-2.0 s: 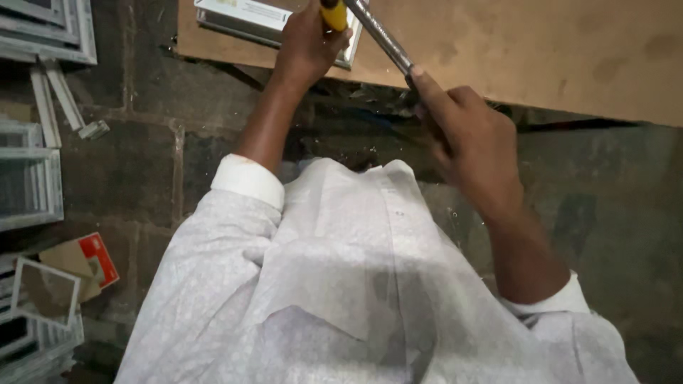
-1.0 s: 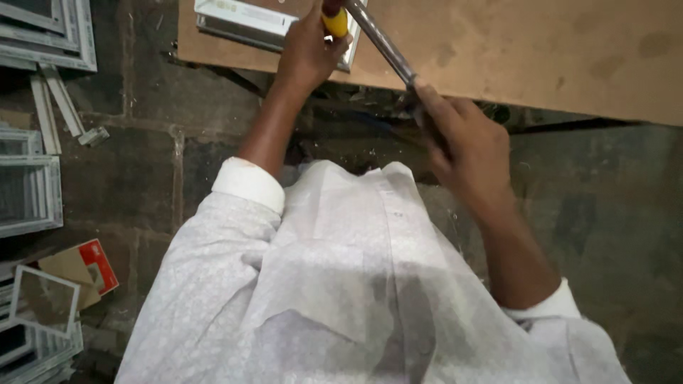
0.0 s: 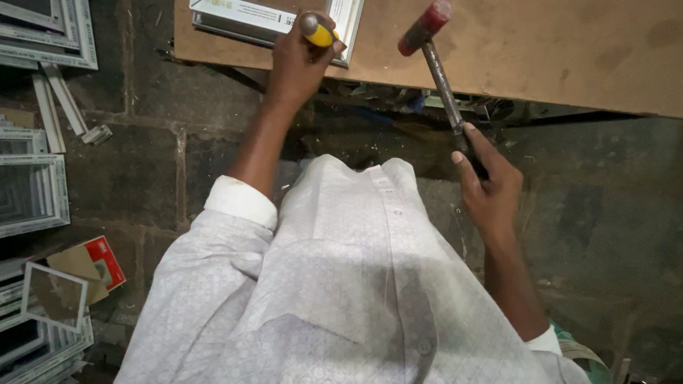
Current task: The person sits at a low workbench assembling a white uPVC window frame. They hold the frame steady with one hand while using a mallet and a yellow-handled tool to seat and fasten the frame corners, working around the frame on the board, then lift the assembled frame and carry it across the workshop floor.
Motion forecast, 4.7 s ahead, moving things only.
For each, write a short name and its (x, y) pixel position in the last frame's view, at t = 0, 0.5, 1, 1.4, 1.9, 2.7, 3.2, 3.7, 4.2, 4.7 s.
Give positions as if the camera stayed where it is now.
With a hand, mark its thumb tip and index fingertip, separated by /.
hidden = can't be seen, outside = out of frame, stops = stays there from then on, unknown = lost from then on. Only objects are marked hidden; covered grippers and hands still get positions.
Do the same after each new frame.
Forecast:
red-headed mallet with metal shaft: (442, 83) (419, 63) (378, 35) (372, 39) (395, 33) (401, 40) (389, 52) (363, 63) (375, 56) (388, 69)
yellow-handled chisel: (322, 37) (326, 29) (336, 8) (336, 10) (337, 19) (333, 28) (332, 28) (331, 27) (332, 27) (326, 41)
left hand: (342, 44)/(329, 24) (343, 37)/(327, 13) (354, 21)/outside (351, 22)/outside (350, 30)/outside (346, 37)/(330, 3) (346, 37)/(332, 5) (347, 30)/(337, 8) (344, 31)/(330, 1) (341, 46)/(325, 22)
right hand: (455, 154)/(472, 124) (443, 136)/(458, 101) (418, 107)/(425, 55) (413, 116)/(416, 67) (428, 121)/(433, 74) (426, 120)/(440, 82) (408, 138)/(414, 95) (402, 136)/(395, 94) (404, 130)/(406, 92) (413, 148)/(424, 118)

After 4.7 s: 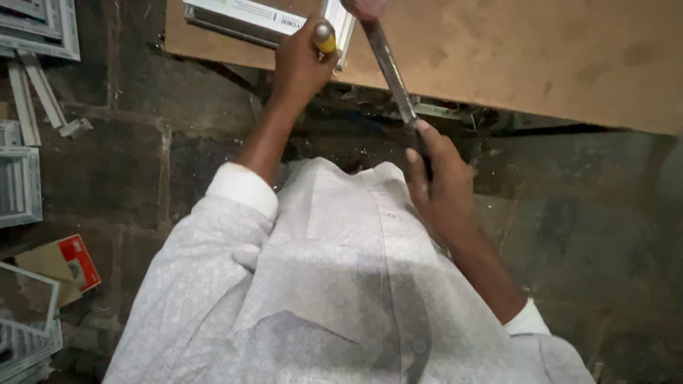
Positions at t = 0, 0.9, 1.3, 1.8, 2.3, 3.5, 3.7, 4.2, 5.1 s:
red-headed mallet with metal shaft: (392, 77) (436, 106) (442, 114) (457, 96) (479, 84) (482, 84) (482, 85) (480, 86) (430, 67)
yellow-handled chisel: (327, 45) (264, 61) (253, 87) (285, 53) (313, 36) (312, 26) (311, 25) (308, 26) (319, 17)
left hand: (341, 51)/(327, 26) (269, 61)/(262, 54) (259, 92)/(248, 81) (298, 60)/(283, 45) (331, 40)/(309, 23) (329, 32)/(310, 18) (328, 32)/(309, 18) (325, 32)/(307, 18) (335, 24)/(311, 1)
right hand: (413, 156)/(425, 127) (430, 132)/(432, 132) (434, 142)/(433, 147) (452, 132)/(464, 118) (499, 128)/(496, 105) (499, 131)/(501, 104) (499, 131)/(500, 105) (496, 131)/(498, 105) (456, 115)/(468, 80)

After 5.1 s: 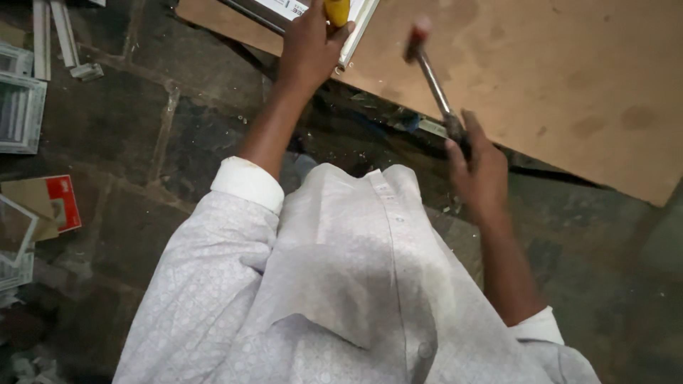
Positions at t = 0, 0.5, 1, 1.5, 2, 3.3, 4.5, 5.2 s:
red-headed mallet with metal shaft: (435, 87) (394, 35) (391, 49) (386, 36) (357, 37) (365, 27) (356, 33) (342, 35)
yellow-handled chisel: (337, 15) (346, 17) (341, 13) (333, 9) (331, 8) (325, 9) (322, 10) (313, 24)
left hand: (352, 25)/outside (354, 27)/outside (353, 21)/(336, 1) (347, 16)/(329, 1) (344, 16)/(331, 7) (338, 16)/outside (338, 21)/outside (334, 37)/(319, 22)
right hand: (452, 141)/(470, 109) (422, 119)/(427, 70) (416, 144)/(419, 94) (411, 126)/(413, 74) (395, 117)/(399, 59) (396, 109)/(397, 54) (395, 125)/(383, 59) (387, 126)/(383, 73)

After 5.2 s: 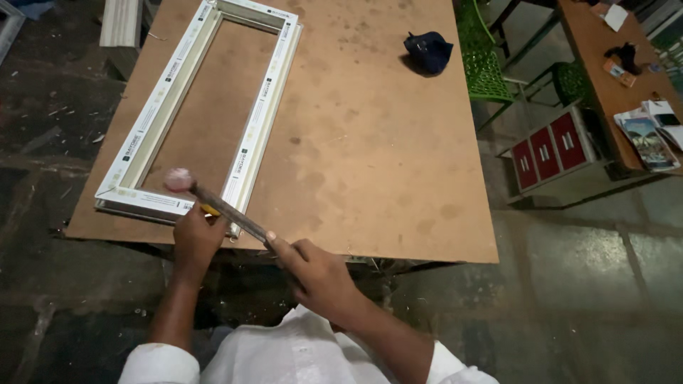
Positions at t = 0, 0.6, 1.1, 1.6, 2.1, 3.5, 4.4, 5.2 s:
red-headed mallet with metal shaft: (235, 217) (229, 218) (235, 211) (246, 206) (240, 210) (234, 217) (247, 216) (336, 248)
yellow-handled chisel: (210, 210) (209, 201) (211, 200) (213, 199) (212, 199) (209, 201) (213, 214) (215, 227)
left hand: (229, 215)/(215, 208) (225, 210)/(212, 202) (224, 206)/(203, 184) (226, 204)/(209, 189) (226, 204)/(207, 188) (225, 206)/(207, 191) (225, 217)/(208, 199) (229, 229)/(214, 222)
right hand: (286, 267)/(270, 233) (272, 267)/(259, 225) (276, 254)/(267, 220) (280, 252)/(280, 214) (275, 260)/(275, 220) (275, 257)/(266, 224) (287, 257)/(283, 229) (356, 280)/(358, 261)

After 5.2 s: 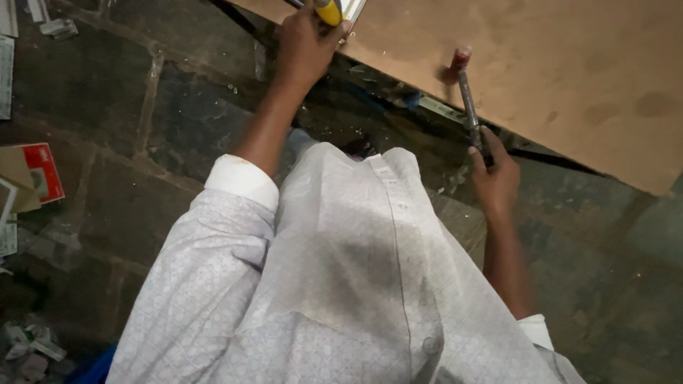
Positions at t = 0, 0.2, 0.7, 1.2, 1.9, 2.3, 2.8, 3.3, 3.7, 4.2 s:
red-headed mallet with metal shaft: (467, 102) (469, 102) (466, 103) (405, 64) (382, 73) (394, 79) (448, 117) (421, 111) (377, 44) (337, 43)
yellow-handled chisel: (331, 15) (330, 16) (334, 19) (335, 21) (335, 26) (325, 30) (325, 52) (249, 57) outside outside
left hand: (348, 24)/(331, 7) (348, 25)/(333, 8) (350, 28)/(335, 9) (351, 30)/(335, 3) (344, 35)/(333, 11) (344, 34)/(329, 13) (342, 57)/(330, 36) (266, 58)/(248, 42) outside outside
right hand: (473, 151)/(487, 129) (474, 150)/(490, 129) (465, 152)/(484, 125) (426, 141)/(444, 100) (412, 139)/(423, 106) (421, 145)/(431, 121) (438, 168)/(448, 160) (417, 157)/(427, 145) (378, 109)/(392, 90) (315, 102)/(331, 95)

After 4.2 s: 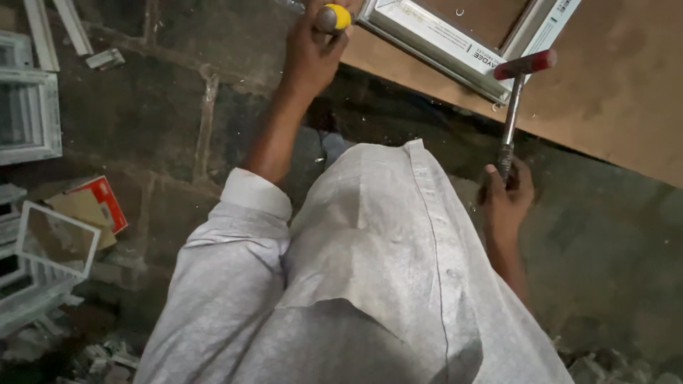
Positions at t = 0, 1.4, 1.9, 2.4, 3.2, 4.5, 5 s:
red-headed mallet with metal shaft: (512, 115) (412, 49) (430, 53) (442, 58) (403, 52) hidden hidden
yellow-handled chisel: (338, 18) (362, 4) outside outside (366, 2) outside (567, 117)
white uPVC window frame: (475, 16) (475, 16) (475, 16) (475, 16) (475, 16) outside outside
left hand: (348, 32)/(335, 0) (379, 11)/outside (388, 10)/outside (388, 6)/outside (380, 7)/outside outside (559, 127)/(559, 107)
right hand: (489, 167)/(500, 158) (437, 133)/(456, 90) (444, 148)/(471, 105) (451, 142)/(481, 98) (424, 136)/(447, 92) (493, 189)/(485, 193) unknown

